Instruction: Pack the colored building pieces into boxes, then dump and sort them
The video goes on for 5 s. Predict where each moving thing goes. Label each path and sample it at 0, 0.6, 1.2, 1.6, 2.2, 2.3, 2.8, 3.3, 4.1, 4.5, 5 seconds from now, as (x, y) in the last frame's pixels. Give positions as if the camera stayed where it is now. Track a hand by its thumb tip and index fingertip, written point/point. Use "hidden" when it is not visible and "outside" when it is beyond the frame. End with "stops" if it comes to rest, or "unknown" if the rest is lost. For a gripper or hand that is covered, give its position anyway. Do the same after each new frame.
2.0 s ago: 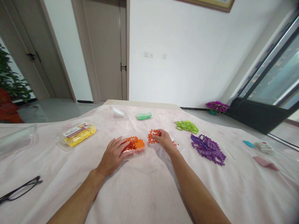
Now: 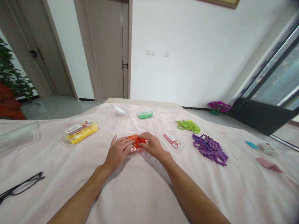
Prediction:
orange building piece: (139, 141) (136, 141) (136, 141) (136, 140) (137, 139) (142, 134) (138, 140) (137, 140) (135, 139) (136, 140) hidden
left hand: (131, 146)/(135, 143) (118, 139)/(118, 135) (125, 144)/(129, 140) (129, 146)/(133, 140) (132, 149)/(135, 140) (133, 149)/(135, 139) (133, 149)/(136, 140) (133, 148)/(133, 138) (133, 150)/(137, 141) (133, 149)/(135, 142) (129, 147)/(126, 143)
right hand: (142, 144)/(136, 138) (143, 141)/(138, 138) (140, 142)/(138, 142) (140, 142)/(137, 140) (141, 139)/(138, 138) (147, 132)/(143, 132) (140, 140)/(138, 138) (141, 141)/(141, 143) (140, 141)/(136, 142) (141, 140)/(138, 138) (137, 144)/(135, 143)

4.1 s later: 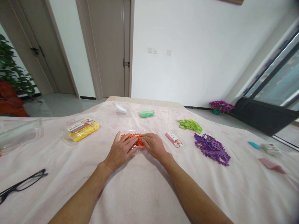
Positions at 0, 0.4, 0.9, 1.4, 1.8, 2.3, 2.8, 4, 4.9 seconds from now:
clear plastic box of orange pieces: (134, 142) (134, 142) (132, 140) (132, 140) (133, 140) (131, 140) (132, 140) (136, 142) (140, 145)
clear lid with red printed label: (174, 139) (174, 139) (174, 139) (174, 139) (174, 139) (174, 139) (174, 139) (173, 139) (149, 136)
left hand: (135, 149)/(139, 140) (135, 147)/(137, 140) (131, 145)/(128, 141) (129, 146)/(128, 142) (130, 146)/(130, 138) (132, 146)/(129, 140) (131, 147)/(130, 136) (129, 146)/(131, 134) (128, 142)/(130, 134)
right hand: (142, 140)/(138, 141) (143, 139)/(140, 137) (139, 143)/(137, 141) (136, 147)/(133, 145) (138, 143)/(134, 143) (136, 145)/(133, 139) (137, 144)/(135, 136) (165, 142)/(173, 131) (147, 145)/(150, 129)

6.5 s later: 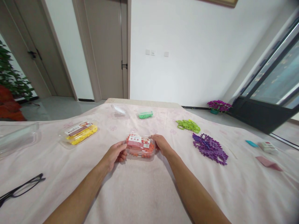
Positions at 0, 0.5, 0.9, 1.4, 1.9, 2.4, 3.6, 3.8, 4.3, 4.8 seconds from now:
clear plastic box of orange pieces: (141, 148) (141, 148) (141, 147) (138, 148) (139, 143) (127, 127) (113, 125) stops
clear lid with red printed label: (140, 142) (140, 142) (140, 141) (137, 142) (139, 137) (126, 123) (113, 121) stops
clear plastic box: (119, 111) (119, 111) (119, 111) (119, 111) (119, 111) (119, 111) (119, 111) (121, 112) (126, 119) (155, 146)
clear lid with white label: (119, 110) (119, 110) (119, 110) (119, 110) (119, 110) (119, 110) (119, 110) (120, 109) (124, 115) (155, 136)
left hand: (129, 145)/(129, 145) (129, 144)/(130, 142) (129, 144)/(129, 144) (134, 144)/(130, 132) (136, 148)/(137, 135) (126, 131)/(128, 123) (133, 120)/(128, 120) (132, 121)/(128, 120) (135, 119)/(137, 121) (145, 149)/(148, 156)
right hand: (151, 138)/(152, 141) (151, 138)/(153, 140) (151, 137)/(152, 140) (150, 136)/(146, 138) (153, 135)/(149, 137) (149, 143)/(146, 141) (149, 144)/(145, 142) (149, 144)/(145, 142) (149, 143)/(145, 141) (170, 134)/(170, 131)

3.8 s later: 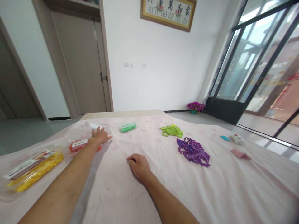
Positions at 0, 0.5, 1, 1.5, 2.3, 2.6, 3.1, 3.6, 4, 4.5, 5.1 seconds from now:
clear plastic box: (97, 129) (102, 137) (135, 165) (124, 174) (130, 180) (128, 176) (130, 174) (130, 174) (130, 174) (128, 175) (127, 170)
clear lid with white label: (95, 126) (100, 133) (134, 153) (127, 159) (183, 133) (204, 140) (187, 141) (194, 138) (196, 156) (176, 148) (170, 148)
pile of purple building pieces: (193, 151) (193, 151) (193, 151) (193, 151) (193, 151) (193, 151) (190, 153) (181, 166) (179, 167) (163, 174) (163, 174)
left hand: (111, 137)/(108, 137) (113, 135)/(117, 136) (125, 171)/(129, 180) (126, 167)/(111, 155) (116, 170)/(110, 161) (115, 167)/(106, 159) (115, 166)/(108, 158) (116, 166)/(108, 157) (116, 167)/(108, 157) (112, 166)/(107, 157) (127, 173)/(123, 159)
right hand: (131, 162)/(126, 161) (131, 161)/(127, 160) (153, 145)/(153, 142) (137, 156)/(136, 147) (188, 125)/(188, 124) (204, 138)/(204, 136) (191, 142)/(185, 140) (198, 142)/(192, 137) (200, 159)/(196, 158) (176, 148)/(172, 142) (166, 146)/(164, 144)

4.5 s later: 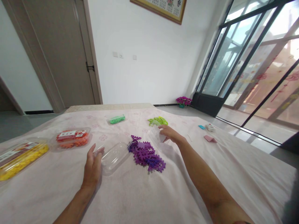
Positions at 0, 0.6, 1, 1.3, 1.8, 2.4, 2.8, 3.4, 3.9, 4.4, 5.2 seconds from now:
clear plastic box: (115, 158) (113, 153) (115, 153) (116, 154) (113, 152) (116, 153) stops
solid purple gear piece: hidden hidden hidden (141, 138) (117, 151) stops
round purple lattice piece: hidden hidden hidden hidden hidden hidden (137, 141) (134, 133) (108, 152) stops
purple open frame piece: hidden hidden hidden hidden hidden hidden hidden hidden hidden (134, 141) (124, 139)
left hand: (100, 152)/(94, 145) (113, 156)/(110, 145) (109, 159)/(112, 157) (110, 159)/(110, 151) (110, 154)/(103, 142) (108, 155)/(109, 149) (109, 154)/(109, 149) (110, 155)/(108, 147) (110, 154)/(106, 144) (109, 155)/(109, 147) (109, 155)/(109, 146)
right hand: (159, 135)/(156, 130) (151, 134)/(149, 132) (143, 147)/(143, 143) (143, 137)/(144, 137) (118, 141)/(117, 137) (140, 148)/(139, 143) (142, 146)/(141, 144) (139, 131)/(139, 132) (127, 138)/(125, 138) (136, 148)/(132, 144) (126, 138)/(124, 135)

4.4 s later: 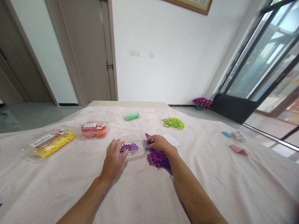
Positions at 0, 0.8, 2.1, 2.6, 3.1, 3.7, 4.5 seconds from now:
purple open frame piece: (149, 141) (140, 137) (137, 146) stops
small purple building piece: hidden hidden hidden (153, 141) (155, 135) (132, 148) (130, 148)
right hand: (150, 148)/(147, 143) (141, 136)/(140, 133) (156, 140)/(153, 140) (158, 141)/(155, 140) (157, 138)/(155, 138) (138, 151)/(132, 152) (151, 135)/(146, 134)

